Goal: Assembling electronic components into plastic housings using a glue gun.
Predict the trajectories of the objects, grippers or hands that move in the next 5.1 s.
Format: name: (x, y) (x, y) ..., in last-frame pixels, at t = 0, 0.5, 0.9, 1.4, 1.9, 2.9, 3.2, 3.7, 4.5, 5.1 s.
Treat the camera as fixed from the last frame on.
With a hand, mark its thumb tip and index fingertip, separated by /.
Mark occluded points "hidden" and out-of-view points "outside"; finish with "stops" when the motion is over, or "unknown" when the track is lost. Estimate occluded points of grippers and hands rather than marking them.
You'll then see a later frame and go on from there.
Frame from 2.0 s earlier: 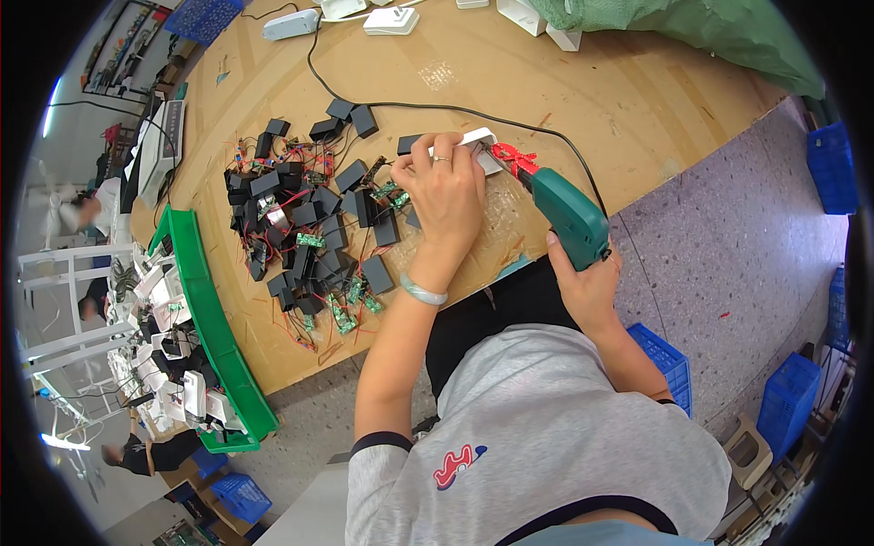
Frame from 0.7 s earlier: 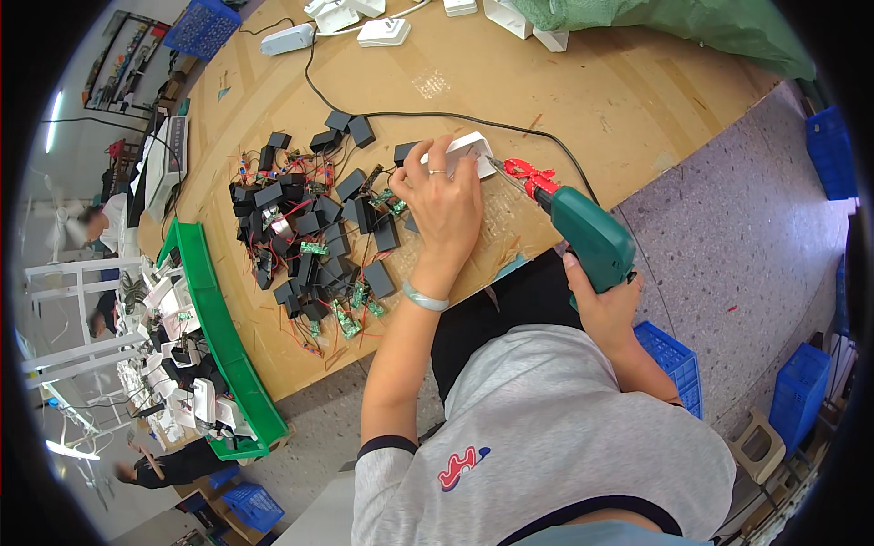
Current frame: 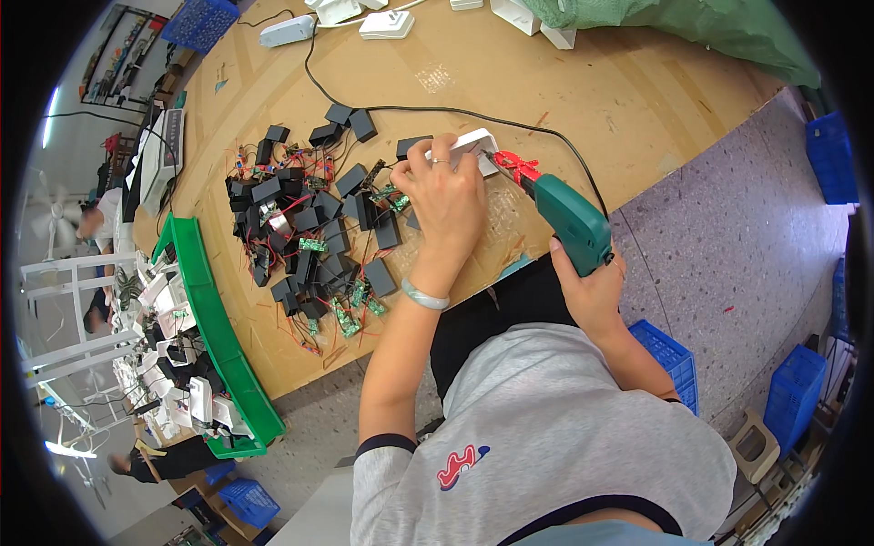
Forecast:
green soldering gun with red ribbon: (569, 221) (567, 219) (568, 219) (571, 219) (567, 217) (598, 227) (600, 229) (571, 217) stops

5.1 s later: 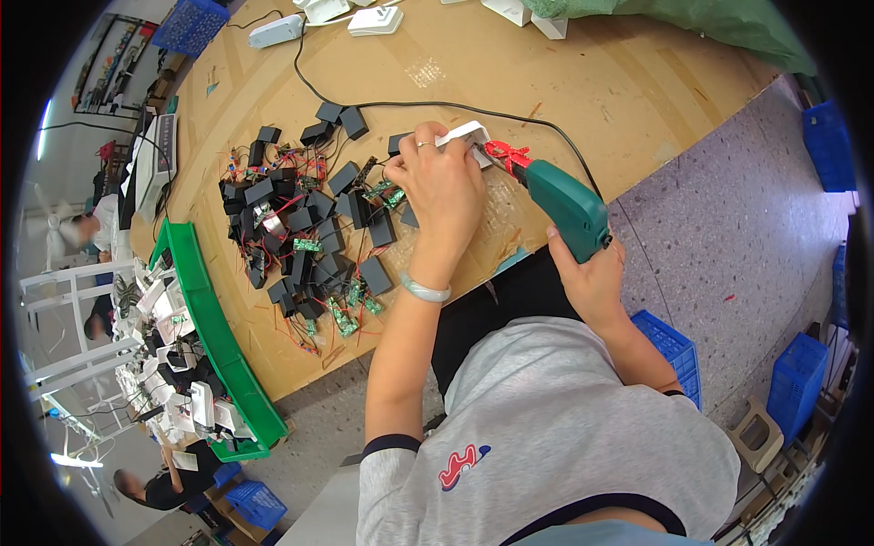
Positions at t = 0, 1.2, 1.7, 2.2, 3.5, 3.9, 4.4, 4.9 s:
green soldering gun with red ribbon: (565, 206) (632, 215) (633, 218) hidden (638, 182) (631, 179) (655, 183) (690, 204)
white plastic housing: (463, 143) (466, 144) (466, 153) (467, 154) (148, 260) (135, 356) hidden hidden
left hand: (467, 157)/(463, 150) (465, 160)/(461, 153) (466, 168)/(463, 164) (467, 169)/(464, 165) (157, 265)/(152, 270) (136, 356)/(139, 363) (167, 248)/(151, 243) (387, 50)/(383, 15)
right hand: (553, 228)/(561, 213) (602, 240)/(606, 220) (603, 244)/(607, 220) unknown

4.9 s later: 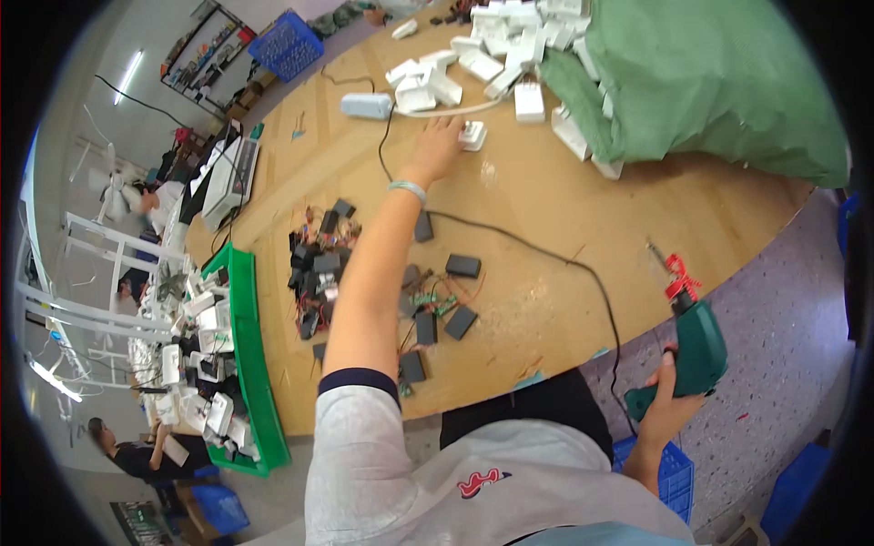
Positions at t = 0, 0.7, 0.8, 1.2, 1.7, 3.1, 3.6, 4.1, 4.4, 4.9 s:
green soldering gun with red ribbon: (698, 344) (702, 342) (692, 333) (684, 335) (676, 336) (622, 343) (602, 319) stops
white plastic housing: (467, 134) (516, 227) (519, 268) (515, 273) (506, 277) (513, 268) stops
left hand: (463, 151)/(464, 116) (507, 246)/(502, 231) (509, 279)/(504, 264) (509, 274)/(497, 270) (452, 277)/(444, 256) (513, 276)/(507, 270) (513, 269)/(506, 264) stops
right hand: (672, 354)/(673, 344) (674, 353)/(673, 343) (666, 346)/(664, 334) (657, 350)/(656, 336) (647, 349)/(649, 335) (601, 363)/(605, 351) (584, 340)/(593, 327) (582, 336)/(590, 323) (584, 335)/(589, 326) (585, 334)/(590, 330)

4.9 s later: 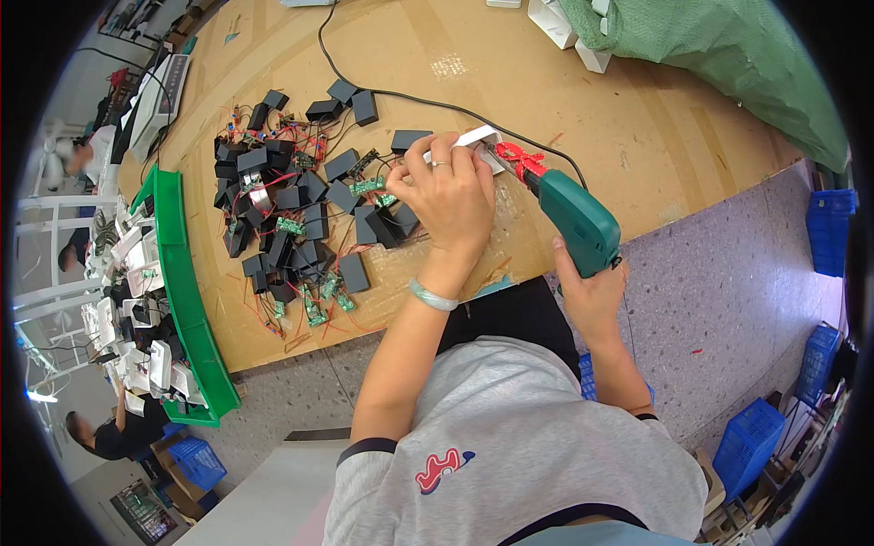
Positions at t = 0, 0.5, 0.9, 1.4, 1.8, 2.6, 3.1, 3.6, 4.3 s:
green soldering gun with red ribbon: (578, 220) (587, 224) (582, 222) (577, 219) (584, 224) (627, 252) (631, 260) stops
left hand: (474, 156)/(465, 151) (473, 157)/(464, 152) (474, 156)/(464, 153) (475, 156)/(465, 152) (474, 156)/(464, 151) (470, 202)/(450, 186) (449, 240)/(433, 237) (420, 224)/(410, 219) (471, 240)/(471, 221)
right hand: (558, 238)/(564, 234) (560, 251)/(571, 235) (556, 246)/(567, 231) (558, 237)/(563, 233) (560, 247)/(567, 232) (596, 274)/(601, 257) (597, 283)/(600, 263) stops

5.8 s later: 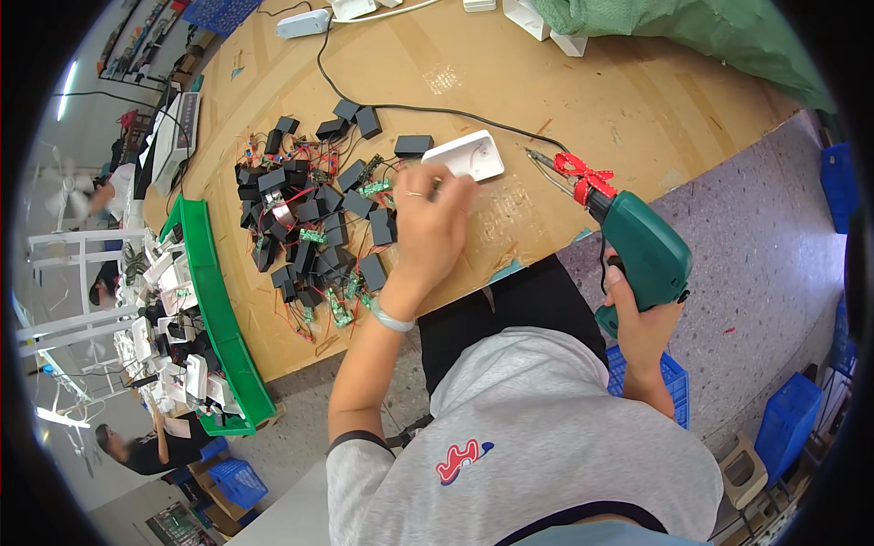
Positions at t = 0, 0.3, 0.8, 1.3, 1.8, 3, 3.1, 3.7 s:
green soldering gun with red ribbon: (643, 246) (642, 245) (617, 242) (585, 234) (576, 229) (580, 235) (581, 235) (598, 247)
black battery wired to a green circuit board: (395, 224) (399, 225) (406, 227) stops
left hand: (471, 195)/(470, 187) (439, 163)/(434, 162) (475, 159)/(467, 160) (483, 165)/(477, 163) stops
right hand: (611, 270)/(617, 247) (609, 272)/(615, 248) (589, 271)/(594, 247) (566, 254)/(577, 240) (558, 250)/(571, 233) (557, 254)/(567, 240) (558, 255)/(567, 242) (572, 266)/(579, 253)

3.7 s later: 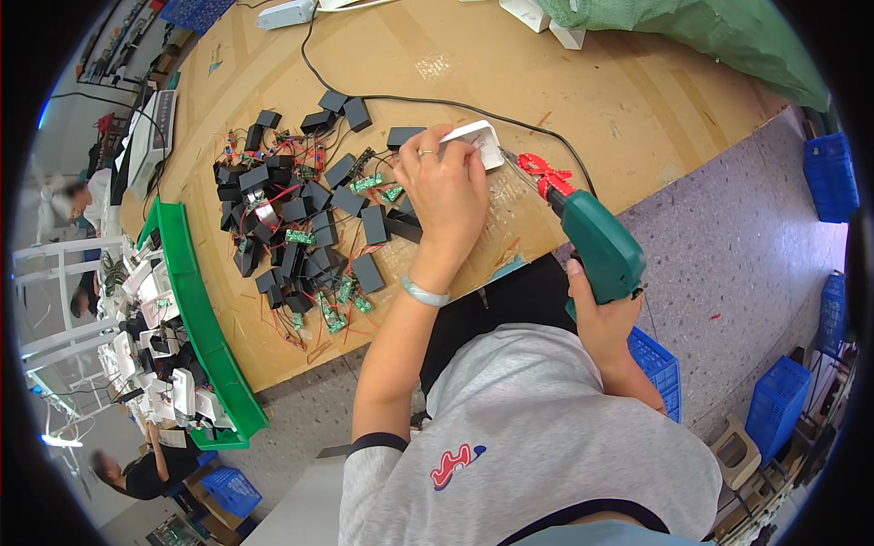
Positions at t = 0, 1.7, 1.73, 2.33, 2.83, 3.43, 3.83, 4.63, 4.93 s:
green soldering gun with red ribbon: (599, 242) (614, 244) (614, 244) (593, 238) (619, 252) (667, 235) (637, 229) (642, 207) (635, 183)
white plastic housing: (471, 146) (475, 146) (474, 146) (477, 152) (461, 142) (256, 197) (82, 356) (103, 338) (83, 361)
black battery wired to a green circuit board: (404, 227) (403, 227) (402, 227) (406, 228) (397, 233) (359, 237) hidden hidden hidden
left hand: (475, 158)/(470, 154) (470, 149)/(454, 142) (471, 150)/(456, 143) (477, 159)/(464, 149) (459, 152)/(447, 154) (297, 176)/(300, 183) (88, 331)/(95, 338) (124, 309)/(115, 321) (184, 337)/(133, 338)
right hand: (574, 262)/(580, 248) (583, 268)/(588, 247) (582, 267)/(587, 247) (570, 256)/(575, 245) (584, 273)/(591, 253) (632, 251)/(631, 233) (610, 252)/(609, 231) (610, 229)/(610, 216) (610, 205)/(610, 191)

